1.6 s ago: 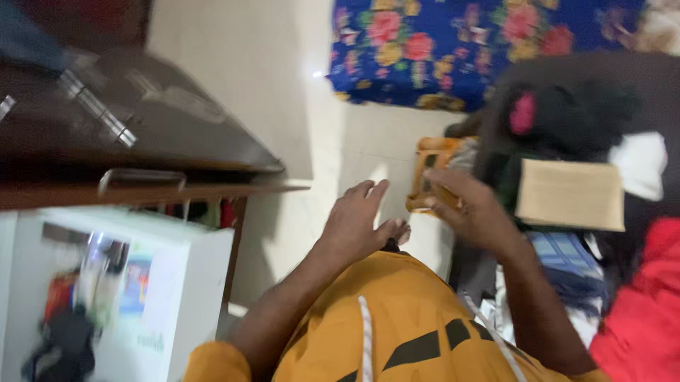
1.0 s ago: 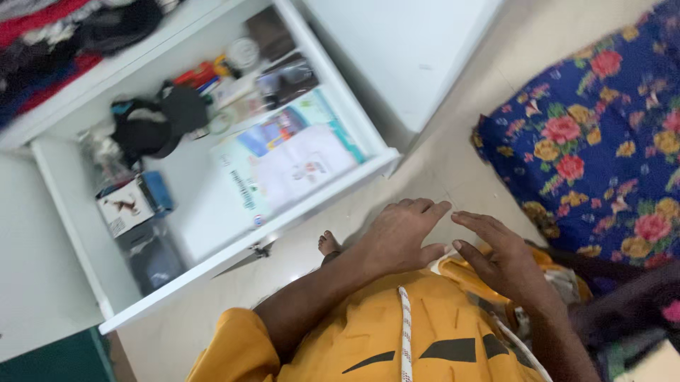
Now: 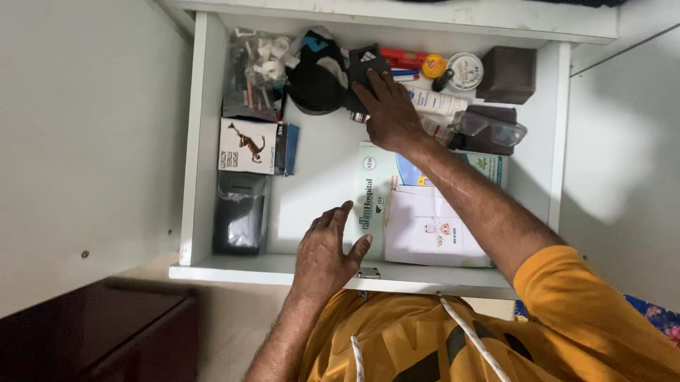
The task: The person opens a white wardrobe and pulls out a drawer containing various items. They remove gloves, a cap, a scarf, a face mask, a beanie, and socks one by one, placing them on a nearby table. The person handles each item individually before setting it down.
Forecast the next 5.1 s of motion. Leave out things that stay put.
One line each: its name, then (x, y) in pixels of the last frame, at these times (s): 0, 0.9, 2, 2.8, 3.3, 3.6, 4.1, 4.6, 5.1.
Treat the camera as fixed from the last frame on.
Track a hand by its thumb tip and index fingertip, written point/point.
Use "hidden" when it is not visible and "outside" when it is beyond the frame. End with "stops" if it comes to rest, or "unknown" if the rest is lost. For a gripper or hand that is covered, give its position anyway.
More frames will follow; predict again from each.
dark gray socks with white logo: (365, 72) (378, 124) (589, 379) outside outside outside outside outside outside
left hand: (369, 240)/(347, 205) (355, 142)/(381, 148) outside/(633, 368) outside outside outside outside outside outside
right hand: (372, 123)/(356, 83) (420, 157)/(399, 123) outside outside outside outside outside outside outside

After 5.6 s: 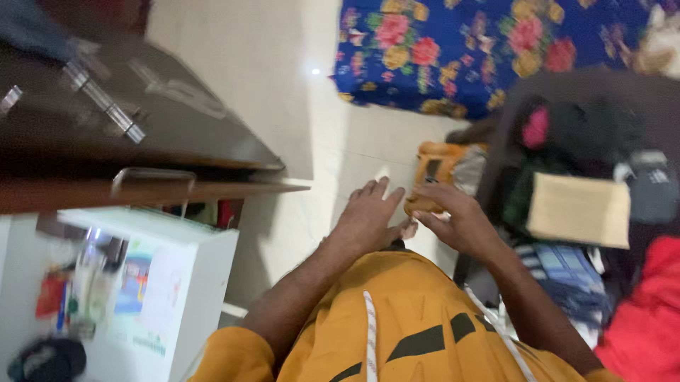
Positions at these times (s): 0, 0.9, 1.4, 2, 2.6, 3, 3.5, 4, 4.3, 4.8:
black socks with gray and teal patches: (47, 361) (47, 361) (47, 361) (47, 361) (38, 370) outside outside outside (146, 355) (293, 323)
left hand: (407, 227)/(400, 187) outside/(125, 353) outside outside outside outside outside outside outside/(74, 378) (273, 349)/(278, 307)
right hand: (417, 216)/(419, 190) (130, 372)/(109, 355) outside outside outside outside outside outside (159, 373)/(157, 345) (309, 324)/(302, 302)

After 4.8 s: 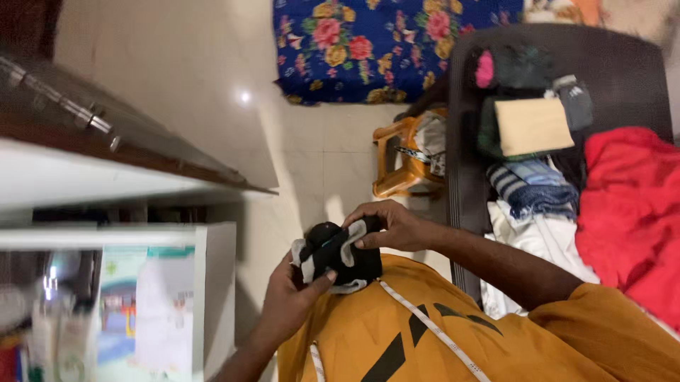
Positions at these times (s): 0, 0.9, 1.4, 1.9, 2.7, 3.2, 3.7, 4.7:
black socks with gray and teal patches: (338, 255) (456, 136) (525, 116) (607, 83) (594, 95) (582, 99) stops
left hand: (333, 274)/(324, 237) (460, 130)/(457, 121) (536, 96)/(527, 98) (614, 60)/(595, 61) (598, 78)/(610, 77) (571, 87)/(589, 91) (549, 64)/(564, 63) (443, 142)/(451, 119)
right hand: (357, 246)/(343, 229) (483, 150)/(482, 135) (551, 143)/(543, 136) (623, 105)/(627, 110) (591, 106)/(613, 103) (574, 108)/(595, 103) (569, 107)/(591, 105) (473, 146)/(484, 124)

